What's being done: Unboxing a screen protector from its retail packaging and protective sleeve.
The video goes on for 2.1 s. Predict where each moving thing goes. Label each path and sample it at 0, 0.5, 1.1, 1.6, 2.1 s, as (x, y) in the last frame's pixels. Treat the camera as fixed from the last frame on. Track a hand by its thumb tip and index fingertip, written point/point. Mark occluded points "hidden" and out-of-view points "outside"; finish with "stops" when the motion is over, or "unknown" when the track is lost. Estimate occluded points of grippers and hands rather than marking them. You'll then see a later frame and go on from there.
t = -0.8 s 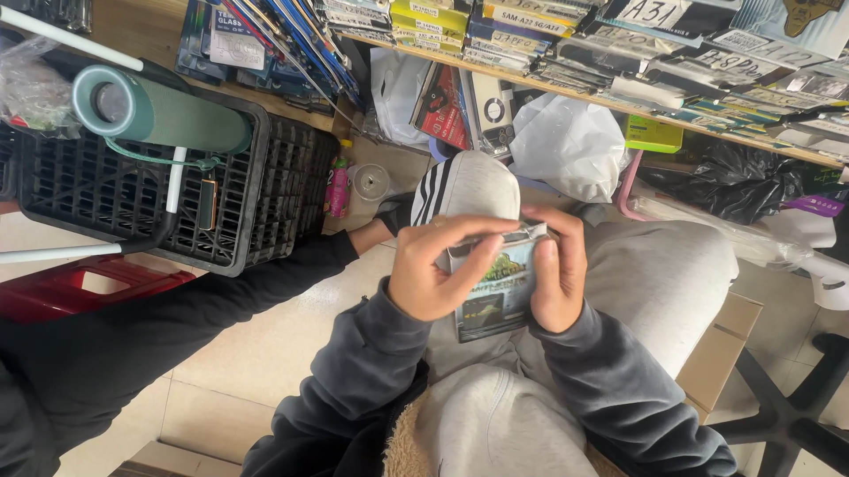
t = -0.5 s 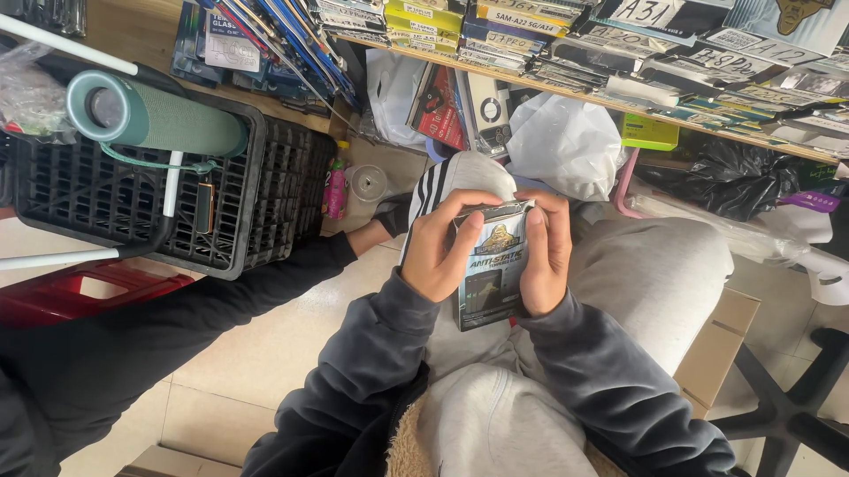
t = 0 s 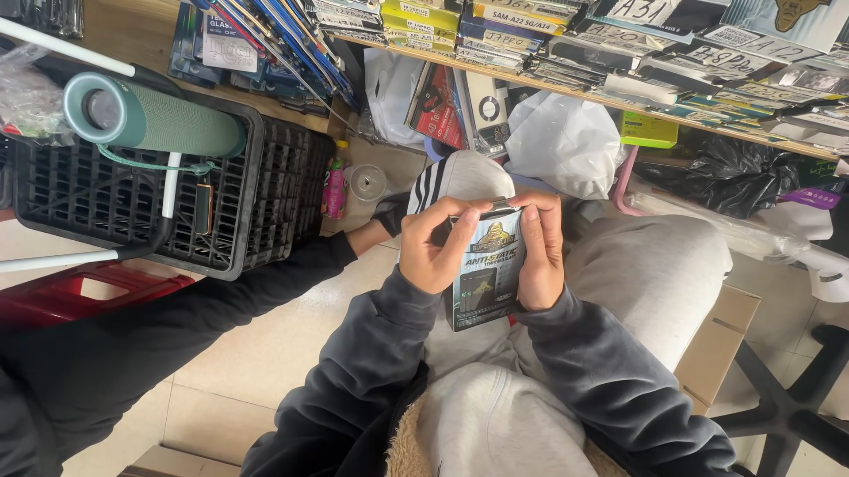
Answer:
left hand: (474, 210)/(490, 212) (500, 224)/(483, 192) (485, 221)/(492, 207) (474, 208)/(483, 198) (473, 207)/(482, 205)
right hand: (534, 210)/(511, 206) (554, 204)/(541, 185) (552, 204)/(536, 196) (532, 208)/(539, 186) (537, 207)/(528, 191)

